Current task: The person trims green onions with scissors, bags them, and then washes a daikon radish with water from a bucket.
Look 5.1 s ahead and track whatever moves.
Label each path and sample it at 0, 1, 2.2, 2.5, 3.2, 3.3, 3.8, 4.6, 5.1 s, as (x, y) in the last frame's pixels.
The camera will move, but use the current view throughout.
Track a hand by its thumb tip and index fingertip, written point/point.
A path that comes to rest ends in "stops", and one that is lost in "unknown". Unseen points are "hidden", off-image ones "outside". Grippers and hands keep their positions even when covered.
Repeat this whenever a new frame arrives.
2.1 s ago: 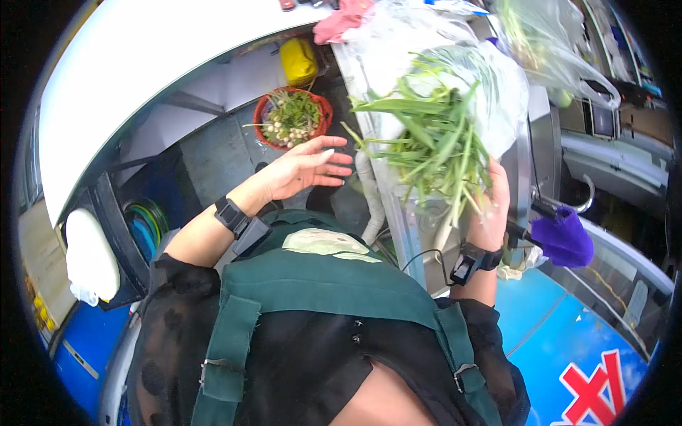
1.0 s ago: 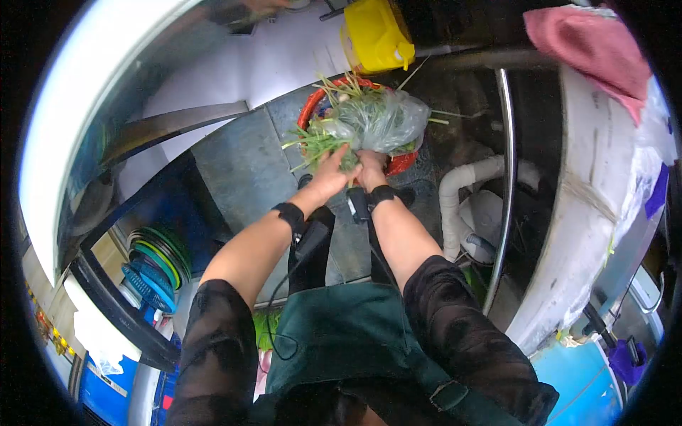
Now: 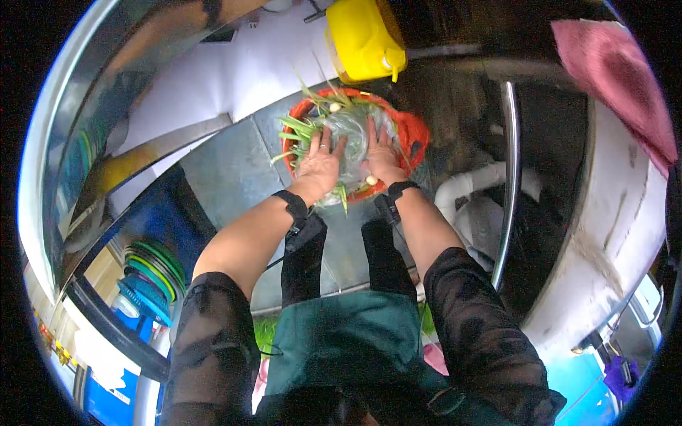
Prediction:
clear bag of green onion trimmings: (343, 138) (351, 157) stops
long green onion leaf scraps: hidden (647, 321) (606, 286) (605, 284) (619, 323) (620, 325) (619, 387) (414, 328) (435, 340)
short green onion leaf scraps: hidden hidden (629, 230) (613, 303) (587, 323) (590, 325) (607, 395) hidden hidden
left hand: (329, 166)/(341, 138) (452, 338)/(471, 318) (629, 229)/(634, 222) (609, 308)/(615, 300) (578, 333)/(589, 321) (580, 337)/(590, 323) (604, 393)/(602, 384) (431, 310)/(429, 297) (450, 320)/(446, 314)
right hand: (363, 164)/(374, 115) (607, 363)/(619, 353) (597, 305)/(600, 296) (593, 305)/(596, 295) (609, 336)/(610, 329) (610, 338)/(611, 331) (606, 402)/(613, 392) (590, 357)/(601, 330) (617, 286)/(618, 278)

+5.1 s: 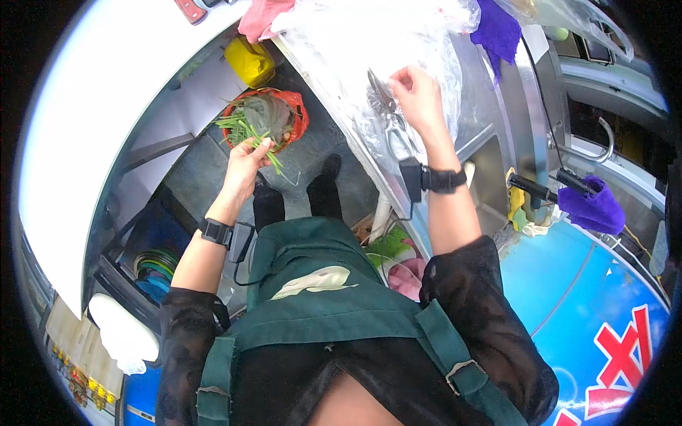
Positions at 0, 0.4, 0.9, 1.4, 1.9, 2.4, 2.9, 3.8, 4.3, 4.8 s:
clear bag of green onion trimmings: (259, 117) (259, 117) (259, 117) (259, 117) (259, 117) (250, 121) (252, 120) (253, 125) (237, 126) (203, 132)
red plastic bag: (267, 120) (267, 120) (267, 120) (267, 120) (267, 120) (267, 120) (267, 120) (253, 125) (237, 126) (213, 137)
long green onion leaf scraps: (266, 152) (268, 157) (268, 160) (252, 158) (253, 137) hidden hidden hidden hidden hidden
left hand: (267, 139)/(271, 142) (267, 145)/(272, 148) (267, 149)/(271, 149) (254, 147)/(257, 149) (249, 130)/(246, 124) (249, 131)/(244, 120) (248, 136)/(242, 122) (221, 142)/(221, 142) (227, 142)/(228, 143) (212, 178)/(217, 164)
right hand: (392, 83)/(393, 80) (395, 112)/(394, 107) (390, 111)/(392, 107) (274, 142)/(274, 138) (264, 122)/(267, 119) (266, 122)/(265, 118) (267, 123)/(272, 123) (282, 113)/(283, 114) (268, 123)/(269, 124) (218, 206)/(216, 178)

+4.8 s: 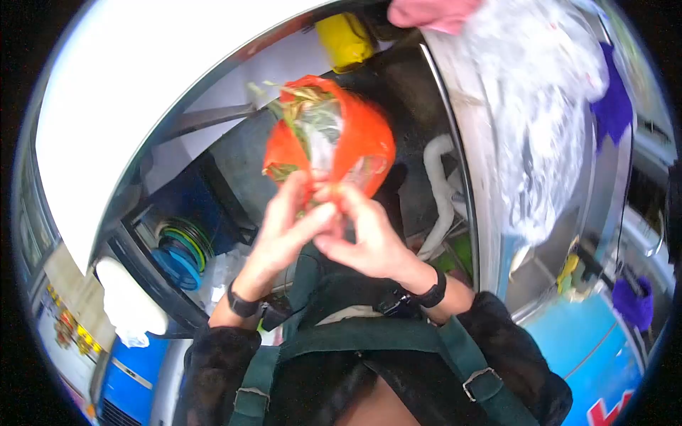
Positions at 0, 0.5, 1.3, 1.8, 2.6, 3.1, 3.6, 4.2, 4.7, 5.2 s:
clear bag of green onion trimmings: (314, 126) (341, 354) hidden (656, 285) (644, 274) (644, 200) (654, 260) (650, 322) (654, 264) (657, 262)
red plastic bag: (332, 138) outside hidden hidden hidden hidden hidden hidden (625, 271) (619, 257)
right hand: (320, 238)/(324, 198) outside/(522, 421) unknown

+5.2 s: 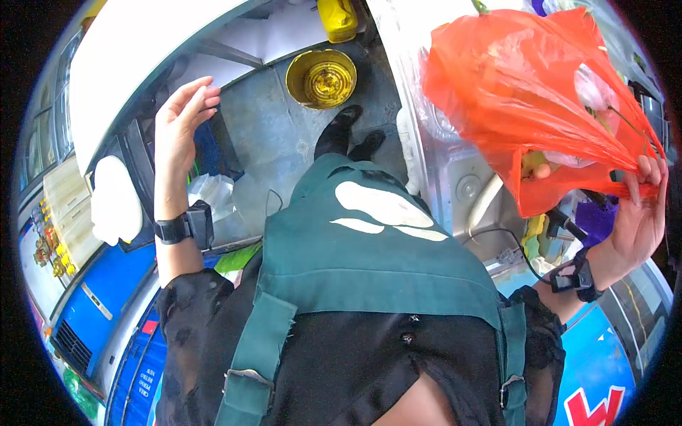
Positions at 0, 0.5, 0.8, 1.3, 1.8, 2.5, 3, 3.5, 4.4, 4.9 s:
clear bag of green onion trimmings: (591, 106) (605, 143) (620, 179) (593, 134) hidden hidden hidden hidden hidden hidden
red plastic bag: (533, 104) (551, 114) (562, 126) (530, 125) (510, 108) (553, 127) (532, 114) (532, 116) (612, 98) (630, 131)
left hand: (203, 88)/(211, 77) (552, 60)/(564, 47) (631, 161)/(650, 155) (628, 160)/(622, 152) (539, 122)/(530, 102) (648, 103)/(633, 126) (603, 84)/(582, 100) (643, 128)/(624, 132) unknown
right hand: (662, 185)/(656, 160) (653, 198)/(645, 163) (651, 237)/(653, 182) (636, 178)/(617, 161) (596, 118)/(591, 126) (643, 165)/(627, 162) (621, 152)/(608, 153) (569, 103)/(576, 100) unknown

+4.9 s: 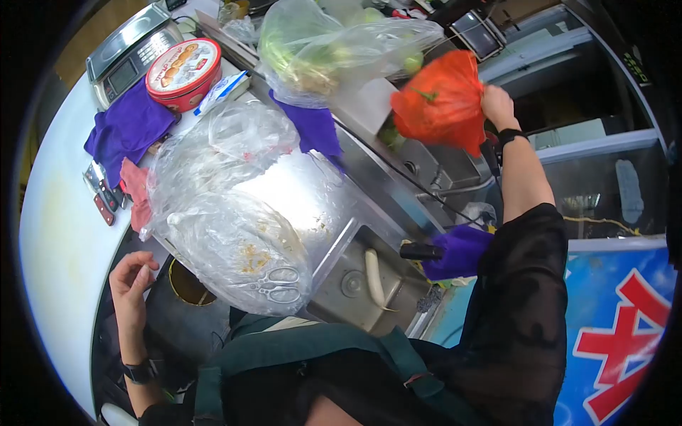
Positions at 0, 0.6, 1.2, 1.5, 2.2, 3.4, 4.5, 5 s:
red plastic bag: (442, 103) (433, 152) stops
silver scissors: (266, 284) (266, 284) (266, 284) (266, 284) (266, 284) (361, 290) (384, 248) (385, 244)
stained clear plastic bag: (245, 256) (245, 256) (245, 256) (253, 257) (271, 262) (268, 258) (275, 251) (275, 251)
left hand: (148, 268)/(150, 258) (176, 259)/(179, 244) (187, 251)/(172, 222) (201, 236)/(187, 207) (244, 237)/(240, 230) (204, 252)/(209, 233) (381, 253)/(382, 245) (380, 243)/(381, 239)
right hand: (483, 96)/(484, 95) (468, 70)/(471, 62) (325, 292)/(325, 282) (299, 277)/(309, 268) (326, 276)/(328, 266) (351, 307)/(342, 286) (455, 242)/(450, 249) (441, 260)/(442, 256)

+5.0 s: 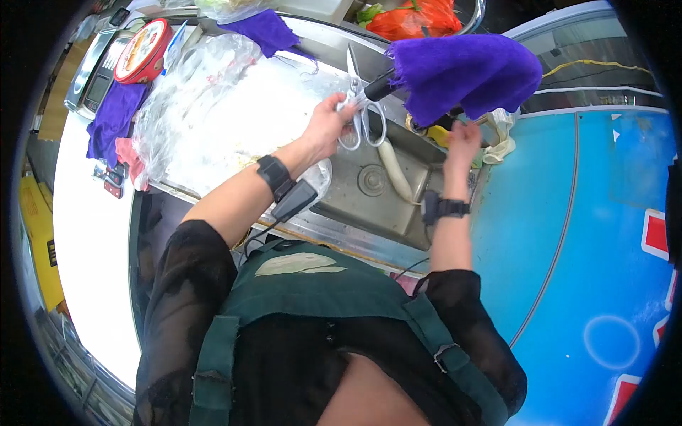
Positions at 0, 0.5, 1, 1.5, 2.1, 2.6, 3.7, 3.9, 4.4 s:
silver scissors: (359, 101) (324, 99) (364, 91) (349, 152) (324, 96) (263, 107) (176, 9) (189, 6) (188, 12)
left hand: (353, 102)/(356, 99) (331, 119)/(321, 110) (357, 118)/(350, 113) (358, 131)/(356, 128) (317, 111)/(314, 98) (261, 116)/(256, 107) (158, 177)/(157, 165) stops
right hand: (452, 122)/(453, 118) (342, 99)/(335, 101) (380, 99)/(375, 95) (367, 158)/(358, 156) (445, 126)/(455, 123) (418, 132)/(427, 120) (166, 11)/(170, 14) (184, 4)/(182, 9) (189, 1)/(198, 1)

